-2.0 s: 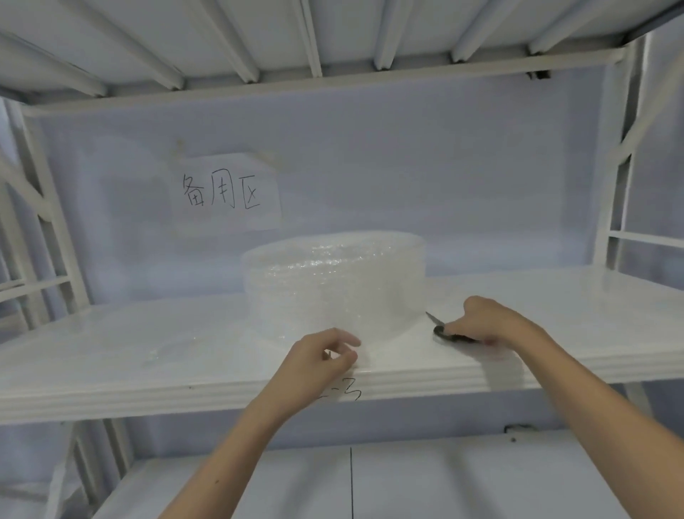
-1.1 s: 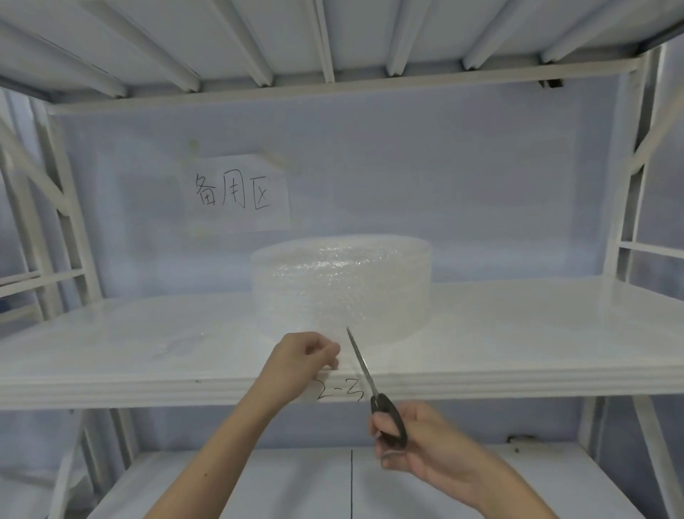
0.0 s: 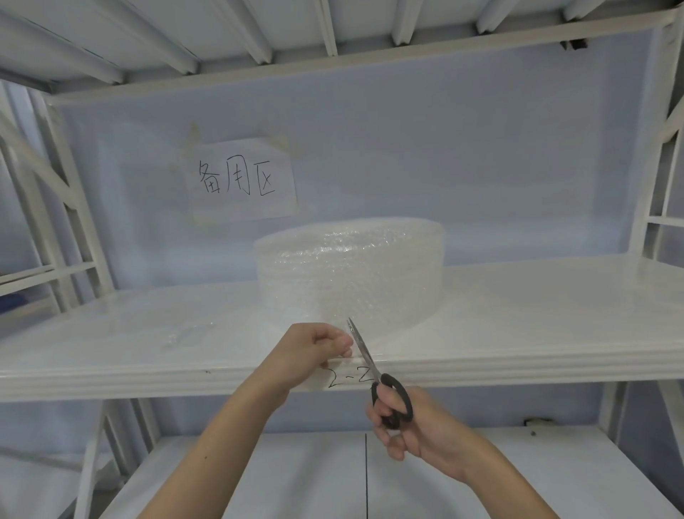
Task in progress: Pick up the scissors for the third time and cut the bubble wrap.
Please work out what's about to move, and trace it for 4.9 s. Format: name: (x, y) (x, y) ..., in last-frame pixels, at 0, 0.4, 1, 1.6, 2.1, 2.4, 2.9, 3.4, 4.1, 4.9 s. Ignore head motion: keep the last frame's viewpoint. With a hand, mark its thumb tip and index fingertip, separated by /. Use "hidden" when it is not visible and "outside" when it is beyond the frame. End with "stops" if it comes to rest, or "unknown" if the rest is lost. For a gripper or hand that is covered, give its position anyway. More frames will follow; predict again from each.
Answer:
black-handled scissors: (379, 381) (374, 373) (363, 364) (357, 363) (359, 363) (354, 350) (358, 337) (355, 335) (343, 319) (350, 304)
left hand: (350, 337)/(352, 343) (353, 345)/(353, 356) (353, 352)/(353, 361) (332, 315)/(335, 334) (333, 318)/(337, 334) (340, 321)/(340, 336) (353, 331)/(356, 349) (307, 274)/(340, 314) (333, 300)/(338, 313) (340, 316)/(343, 329)
right hand: (371, 389)/(388, 415) (372, 371)/(380, 407) (361, 364)/(370, 400) (348, 371)/(361, 401) (352, 369)/(367, 402) (347, 355)/(362, 387) (348, 341)/(363, 375) (348, 351)/(358, 375) (331, 321)/(346, 360) (339, 306)/(356, 346)

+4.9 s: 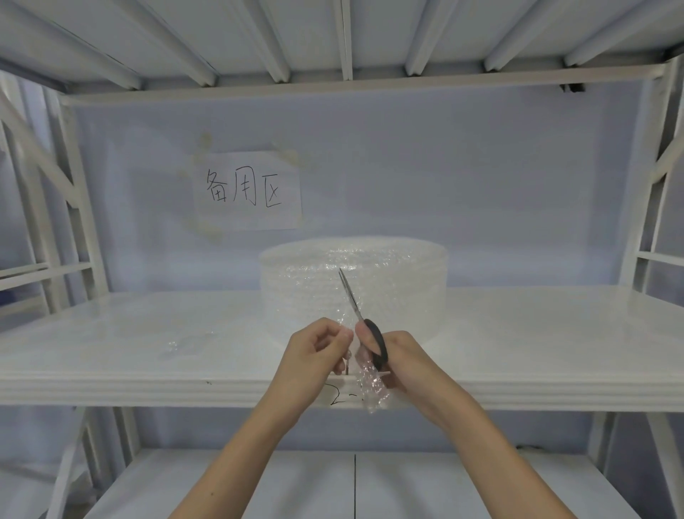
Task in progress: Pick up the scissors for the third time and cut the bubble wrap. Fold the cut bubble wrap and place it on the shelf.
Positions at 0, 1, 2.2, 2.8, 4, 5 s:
black-handled scissors: (363, 322) (466, 295) (468, 340) (468, 340) (468, 340) hidden
small strip of bubble wrap: (369, 380) (356, 357) (293, 378) (262, 363) (223, 342) (187, 342)
left hand: (349, 333)/(352, 346) (330, 332)/(336, 341) (277, 332)/(279, 317) (256, 351)/(265, 336) (213, 353)/(202, 348) (137, 330)/(148, 326)
right hand: (351, 323)/(365, 364) (444, 302)/(435, 315) (286, 347)/(285, 353) (269, 336)/(264, 335) (230, 321)/(228, 316) (220, 329)/(230, 318)

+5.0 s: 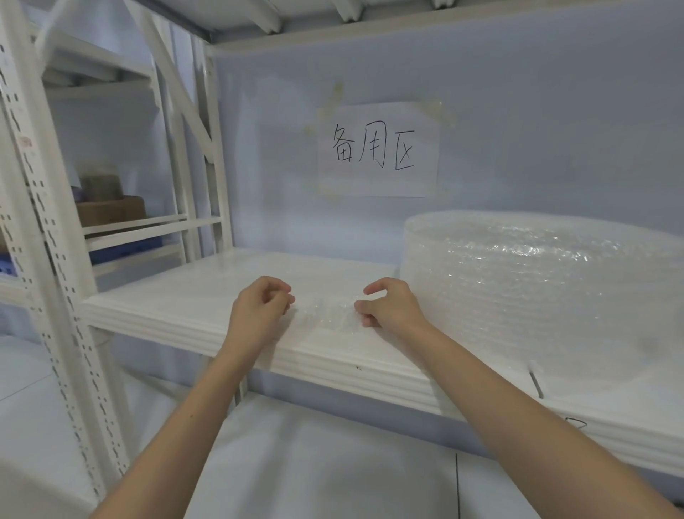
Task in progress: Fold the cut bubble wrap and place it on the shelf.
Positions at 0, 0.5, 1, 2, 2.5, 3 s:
left hand: (280, 295)/(289, 291) (276, 296)/(289, 295) (280, 298)/(292, 299) (306, 309)/(314, 299) (301, 300)/(310, 291) (295, 305)/(307, 302)
right hand: (358, 305)/(367, 294) (362, 299)/(370, 306) (358, 303)/(363, 316) stops

